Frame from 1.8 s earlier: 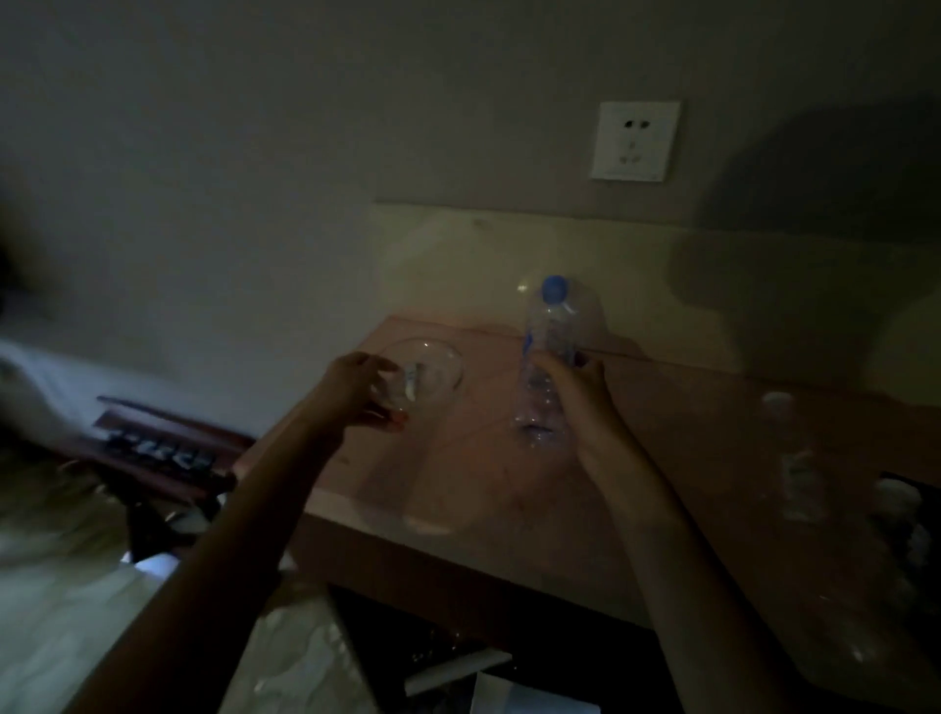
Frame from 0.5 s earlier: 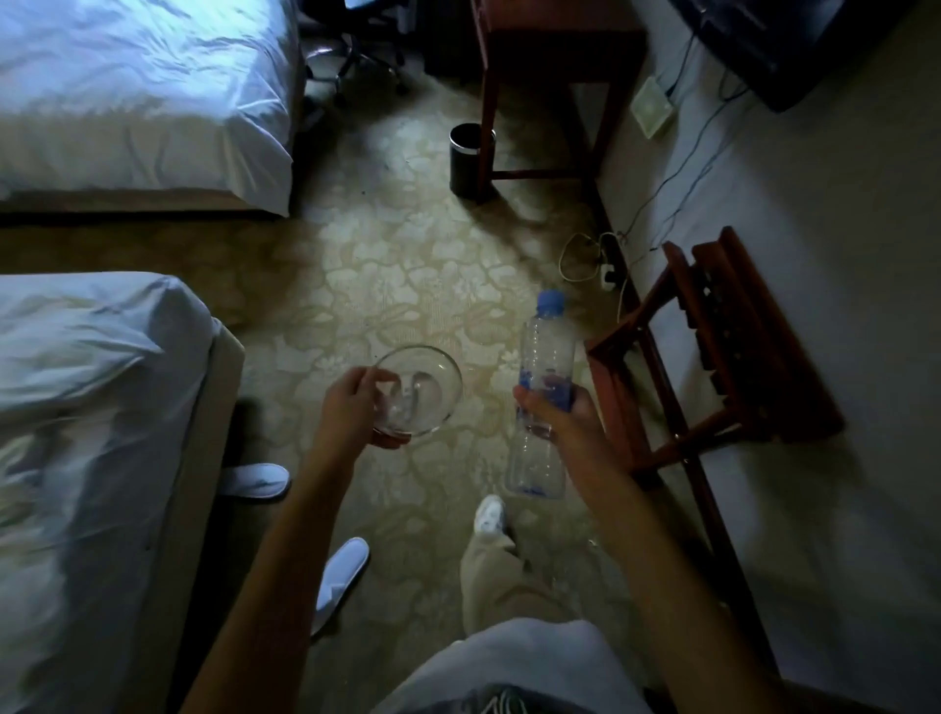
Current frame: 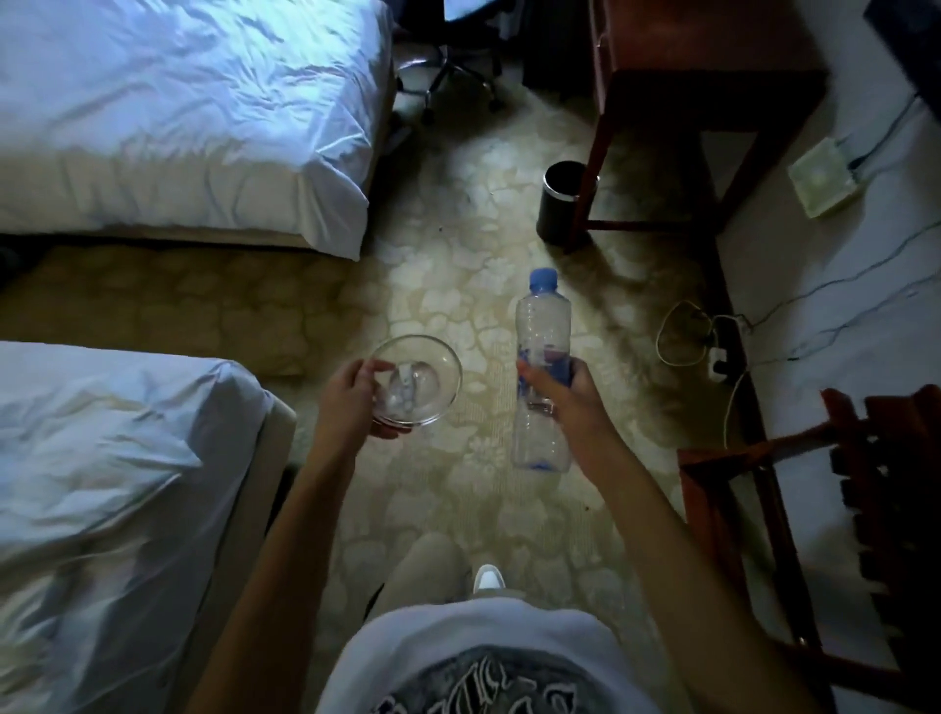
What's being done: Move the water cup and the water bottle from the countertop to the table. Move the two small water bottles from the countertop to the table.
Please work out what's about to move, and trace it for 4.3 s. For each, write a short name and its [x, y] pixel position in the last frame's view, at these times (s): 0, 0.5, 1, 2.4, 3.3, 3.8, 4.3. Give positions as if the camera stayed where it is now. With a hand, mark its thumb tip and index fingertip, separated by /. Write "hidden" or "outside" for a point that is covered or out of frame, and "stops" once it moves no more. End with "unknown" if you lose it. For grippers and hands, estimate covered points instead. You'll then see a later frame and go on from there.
clear glass cup: [415, 380] [444, 152] [529, 52] [663, 22] [672, 24] [672, 24] hidden
water bottle with blue cap: [543, 372] [532, 174] [585, 93] [693, 35] [691, 51] stops
left hand: [368, 365]/[395, 374] [414, 144]/[432, 153] [509, 43]/[518, 55] [659, 15]/[659, 21] [651, 15]/[644, 23] [579, 71]/[568, 72] [559, 156]/[558, 158]
right hand: [518, 365]/[532, 357] [509, 134]/[529, 152] [574, 53]/[585, 72] outside/[704, 8] [658, 35]/[673, 52] [521, 107]/[513, 102] [468, 169]/[464, 166]

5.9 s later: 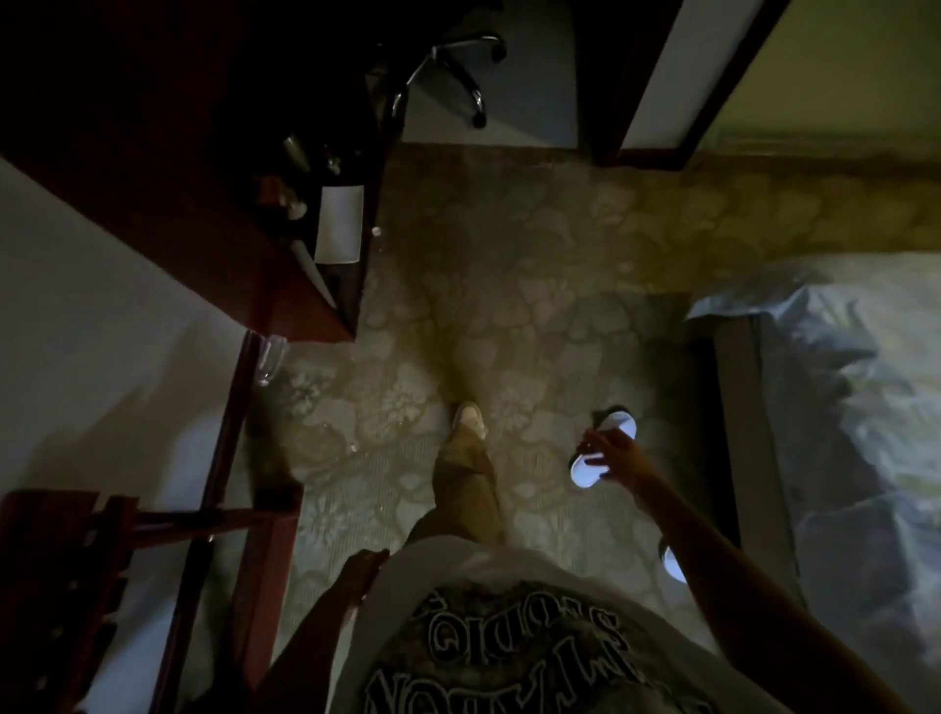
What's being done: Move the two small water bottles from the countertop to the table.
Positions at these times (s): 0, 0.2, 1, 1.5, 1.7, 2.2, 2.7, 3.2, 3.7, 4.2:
small clear bottle with white cap: hidden hidden outside outside outside outside outside [478, 138] [571, 459] outside
small clear bottle with white cap: hidden hidden outside outside outside outside outside [366, 134] [422, 468] outside
right hand: [591, 437]/[585, 445] [601, 404]/[595, 420] outside outside outside outside outside [403, 107]/[365, 149] [464, 454]/[425, 501] outside

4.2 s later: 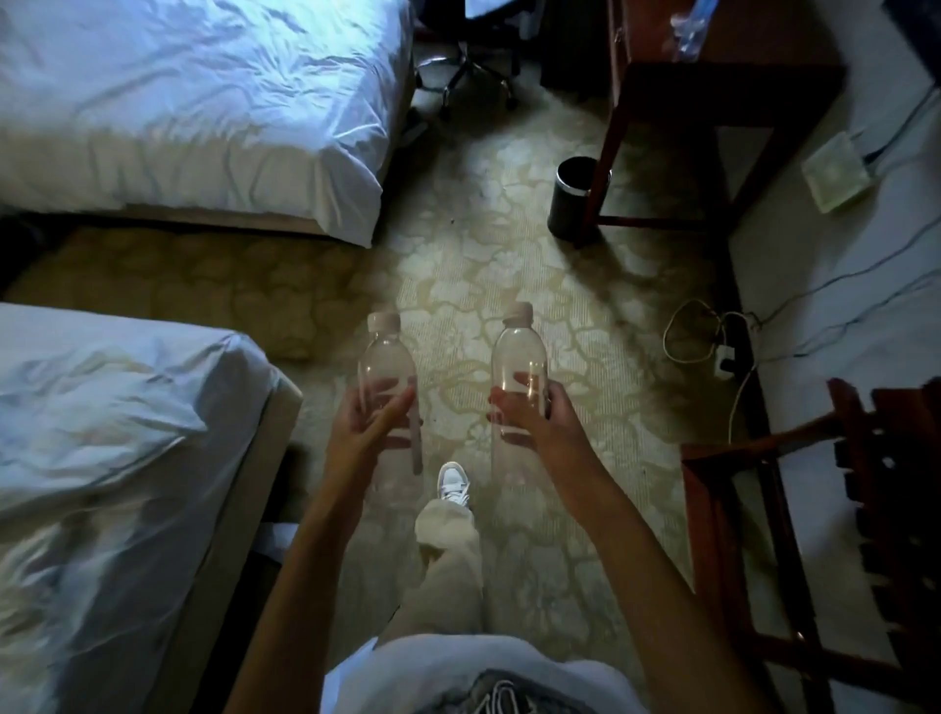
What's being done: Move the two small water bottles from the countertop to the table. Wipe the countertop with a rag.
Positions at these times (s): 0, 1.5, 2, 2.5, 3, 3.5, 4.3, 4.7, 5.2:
small clear bottle with white cap: [390, 405] outside outside [661, 20] [659, 32] [659, 37] [659, 37] hidden hidden
small clear bottle with white cap: [519, 397] outside [644, 6] [665, 18] [661, 20] [663, 19] [663, 19] hidden hidden
left hand: [411, 394]/[405, 381] outside outside outside [652, 0]/[666, 2] [574, 37]/[572, 37] [573, 120]/[565, 126] unknown
right hand: [493, 394]/[512, 373] outside outside/[660, 13] [649, 14]/[672, 22] [641, 16]/[666, 28] [553, 72]/[547, 84] [473, 139]/[474, 129] [482, 211]/[481, 215] [450, 291]/[457, 276]

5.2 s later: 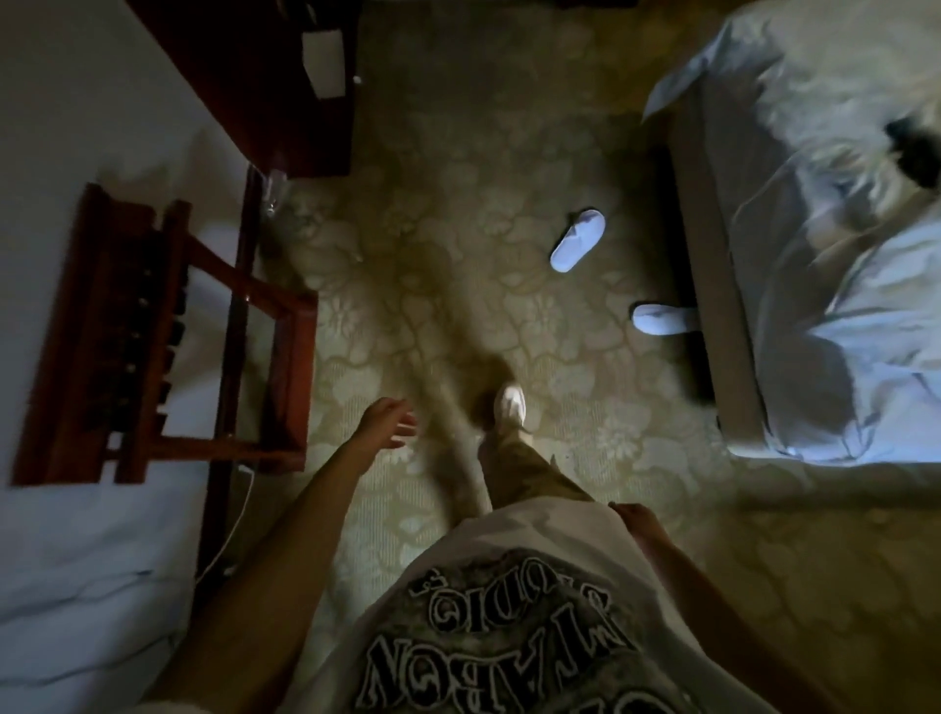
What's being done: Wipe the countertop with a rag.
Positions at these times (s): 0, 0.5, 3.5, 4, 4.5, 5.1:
left hand: [407, 407]/[411, 415] [371, 290]/[375, 297] outside outside outside outside
right hand: [612, 514]/[611, 532] [542, 177]/[535, 179] outside outside outside outside

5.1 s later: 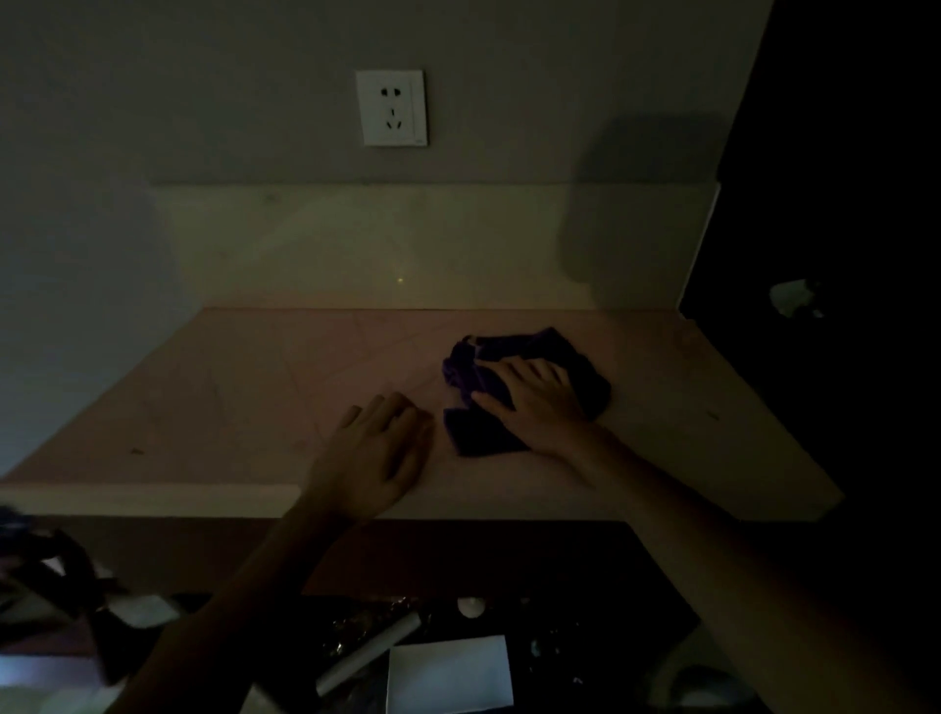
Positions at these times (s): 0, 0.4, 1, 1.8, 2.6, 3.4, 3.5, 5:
dark purple rag: [522, 389] [499, 431] [452, 360] [397, 337] [300, 435] [198, 450] [188, 444] [160, 368]
left hand: [423, 439]/[421, 428] [335, 470]/[334, 428] [329, 470]/[334, 424] [217, 451]/[234, 422] [131, 445]/[160, 416] [86, 439]/[111, 427] [72, 448]/[99, 432] [52, 418]/[66, 409]
right hand: [477, 392]/[484, 362] [449, 428]/[454, 394] [404, 361]/[422, 338] [352, 332]/[373, 319] [243, 425]/[271, 388] [135, 448]/[171, 408] [125, 452]/[162, 410] [111, 371]/[131, 345]

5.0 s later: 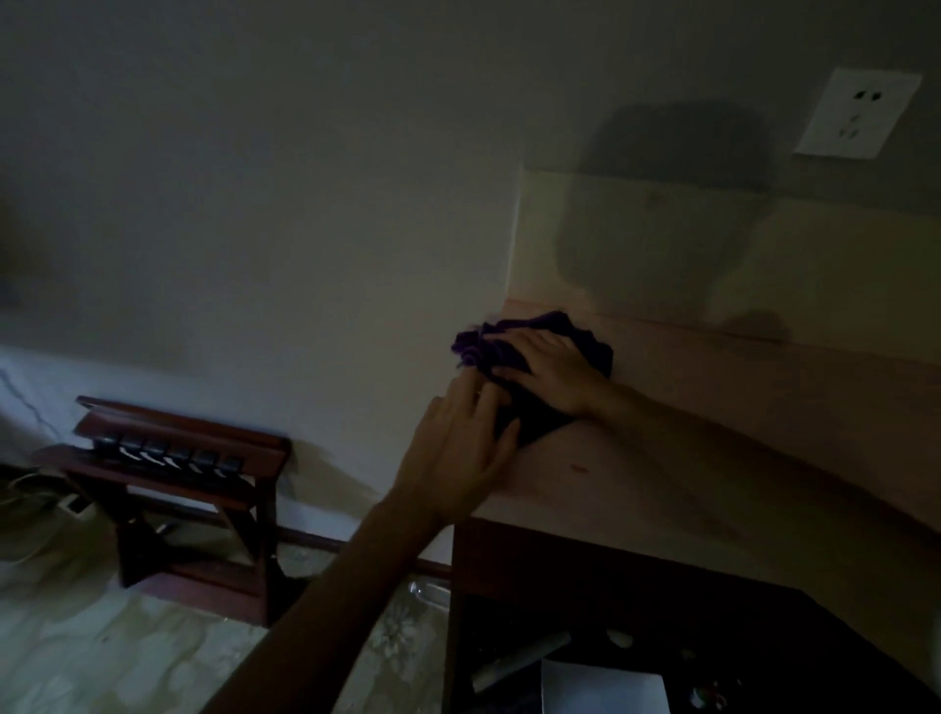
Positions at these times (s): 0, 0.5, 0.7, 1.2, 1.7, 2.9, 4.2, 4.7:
dark purple rag: [532, 368] [528, 331] [561, 340] [876, 387] outside [546, 346] outside [821, 435]
left hand: [514, 421]/[503, 409] [616, 438]/[602, 419] [701, 462]/[679, 431] [837, 501]/[794, 467] [882, 512]/[828, 472] [746, 487]/[741, 447] [791, 505]/[759, 461] [726, 481]/[705, 459]
right hand: [495, 366]/[491, 337] [502, 328]/[496, 304] [541, 340]/[530, 313] [863, 382]/[828, 355] outside [531, 356]/[504, 332] outside [779, 428]/[761, 395]

